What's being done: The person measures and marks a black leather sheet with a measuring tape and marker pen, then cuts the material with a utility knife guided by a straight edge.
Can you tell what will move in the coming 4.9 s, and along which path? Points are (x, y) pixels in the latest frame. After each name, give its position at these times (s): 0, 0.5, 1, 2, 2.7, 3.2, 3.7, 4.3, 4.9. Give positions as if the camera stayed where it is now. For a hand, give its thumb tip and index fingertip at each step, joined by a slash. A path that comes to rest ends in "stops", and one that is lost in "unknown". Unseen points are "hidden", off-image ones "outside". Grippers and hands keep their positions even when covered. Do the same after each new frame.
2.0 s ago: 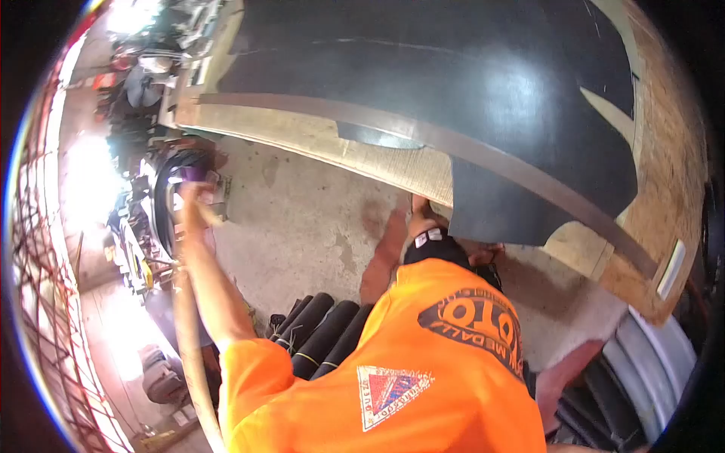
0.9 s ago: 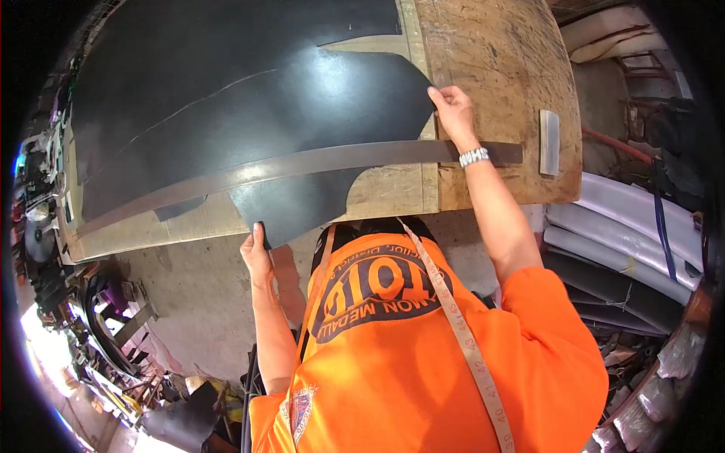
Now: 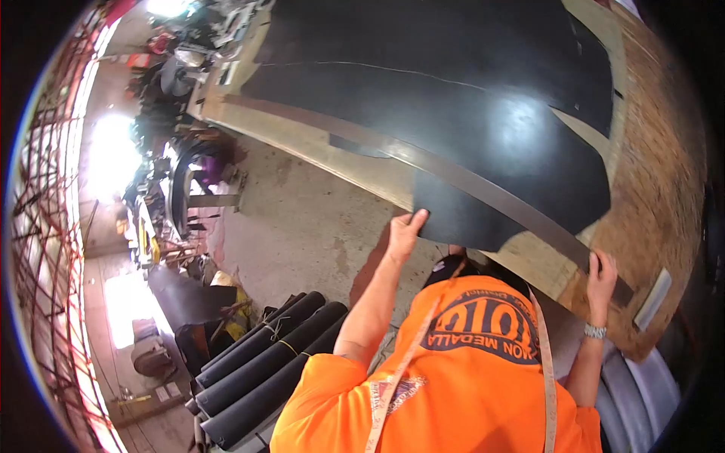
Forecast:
black leather sheet: (442, 79) (433, 67) (459, 91) stops
long metal straight edge: (436, 165) (429, 162) (451, 173) (451, 179) (416, 195) stops
measuring tape: (546, 362) (546, 362) (546, 362) (546, 362) (522, 429) (351, 150) (278, 110) (262, 104) (348, 129)
left hand: (423, 211)/(429, 219) (426, 208)/(430, 219) (421, 211)/(429, 219) (436, 309)/(444, 300) (612, 333)/(519, 252) (303, 150)/(308, 152) (248, 109)/(244, 111) (253, 103)/(245, 99) (257, 101)/(255, 97)

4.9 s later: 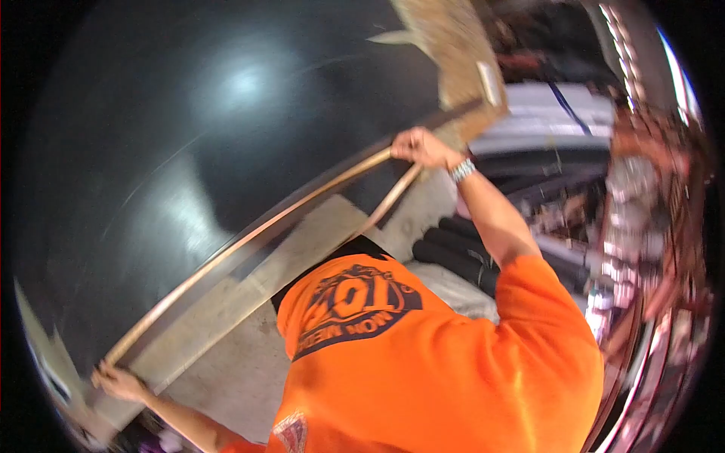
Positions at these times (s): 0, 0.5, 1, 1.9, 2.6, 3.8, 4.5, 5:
measuring tape: (244, 238) (280, 194) outside outside stops
right hand: (392, 153)/(396, 154) (439, 106)/(442, 104) (581, 84)/(577, 75) (300, 208)/(288, 192) (374, 190)/(368, 169) (492, 90)/(497, 84) (488, 82)/(494, 74) (490, 87)/(489, 75)

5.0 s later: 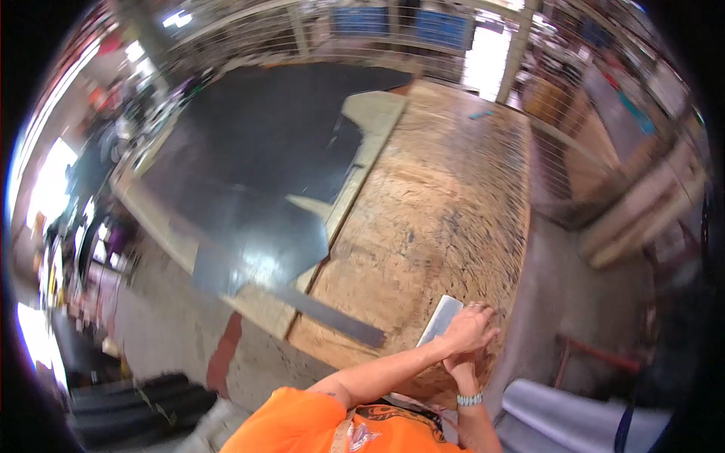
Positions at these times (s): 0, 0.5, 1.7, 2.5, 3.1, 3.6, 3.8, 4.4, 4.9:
blue utility knife: (479, 116) (479, 116) (475, 115) (480, 143) (482, 141) (459, 229) (468, 264) (492, 314) (470, 316)
left hand: (495, 327)/(489, 310) (517, 304)/(508, 282) (667, 117)/(652, 95) (700, 277)/(695, 266) (682, 355)/(674, 353) (462, 450)/(462, 449) outside outside (429, 384)/(420, 370)
right hand: (442, 342)/(456, 326) (553, 371)/(552, 364) (490, 119)/(482, 111) (474, 165)/(469, 161) (464, 161)/(459, 149) (472, 250)/(465, 243) (474, 273)/(473, 258) (487, 315)/(480, 303) (477, 324)/(470, 310)

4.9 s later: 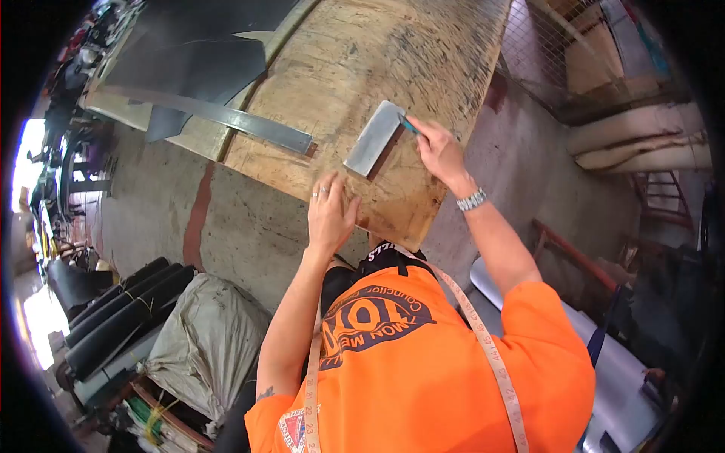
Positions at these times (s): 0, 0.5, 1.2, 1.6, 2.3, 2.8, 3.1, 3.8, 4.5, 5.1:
blue utility knife: (409, 125) (391, 141) (387, 135) (384, 141) (379, 151) (373, 166) (376, 146) (375, 149) (383, 132) (379, 145)
left hand: (356, 201)/(345, 180) (342, 203)/(336, 179) (341, 202)/(335, 179) (339, 203)/(335, 183) (320, 331)/(323, 333) (306, 298)/(310, 299) (309, 311)/(312, 312) (308, 303)/(311, 303) (315, 316)/(316, 317) (311, 308)/(312, 309)
right hand: (419, 136)/(409, 117) (405, 139)/(395, 129) (400, 140)/(389, 131) (417, 108)/(407, 98) (382, 144)/(402, 151) (374, 156)/(393, 160) (374, 145)/(393, 151) (371, 149)/(393, 156) (402, 140)/(387, 125) (399, 152)/(382, 139)

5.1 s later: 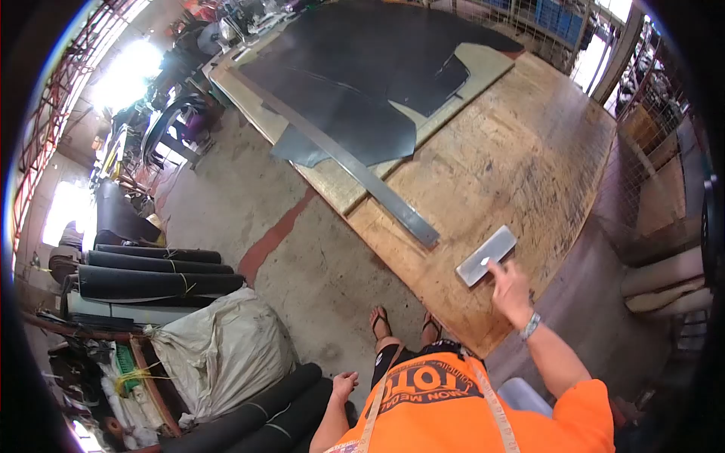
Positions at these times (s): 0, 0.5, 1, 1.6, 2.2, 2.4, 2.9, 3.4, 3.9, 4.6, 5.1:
blue utility knife: (489, 264) (491, 262) (504, 254) (481, 270) (326, 276) (325, 264) (324, 229) (454, 177) (453, 170) (451, 161) (315, 45)
left hand: (358, 373)/(357, 374) (354, 379)/(354, 380) (353, 371)/(354, 372) (320, 338)/(320, 338) (309, 277)/(332, 270) (286, 271)/(306, 279) (278, 248)/(295, 242) (327, 153)/(330, 140) (325, 148)/(329, 136) (274, 99)/(274, 97) (243, 82)/(243, 77)
right hand: (502, 275)/(494, 260) (502, 274)/(493, 259) (509, 264)/(501, 249) (483, 265)/(493, 275) (326, 276)/(329, 290) (302, 278)/(307, 286) (323, 226)/(321, 227) (457, 172)/(462, 165) (465, 170)/(463, 180) (444, 152)/(443, 164) (312, 46)/(321, 54)

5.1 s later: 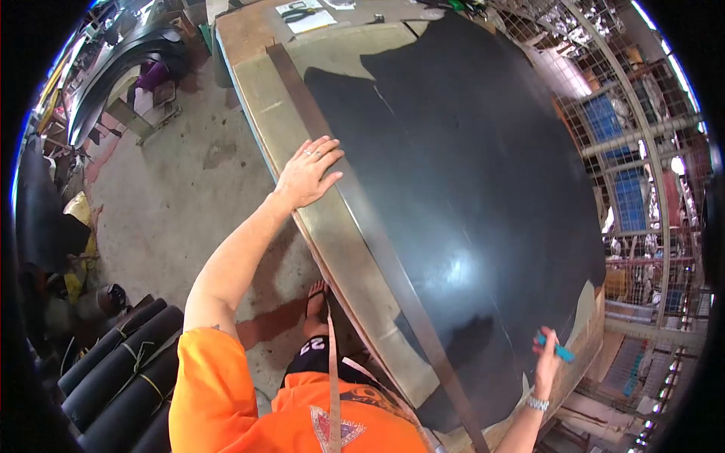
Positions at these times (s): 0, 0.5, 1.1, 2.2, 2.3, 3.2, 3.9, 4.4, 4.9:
blue utility knife: (556, 348) (352, 72) (324, 67) (328, 73) (328, 74) (357, 124) (393, 191) (430, 274) (438, 280)
left hand: (340, 176)/(340, 154) (320, 136)/(304, 101) (320, 137)/(304, 100) (325, 141)/(306, 99) (325, 142)/(306, 100) (349, 193)/(323, 135) (405, 301)/(378, 250) (401, 299)/(378, 249) (435, 360)/(415, 325)
right hand: (553, 334)/(542, 331) (328, 67)/(329, 81) (300, 67)/(307, 75) (312, 83)/(316, 87) (313, 86)/(317, 89) (340, 138)/(346, 139) (375, 201)/(379, 199) (410, 268)/(413, 266) (419, 289)/(421, 283)

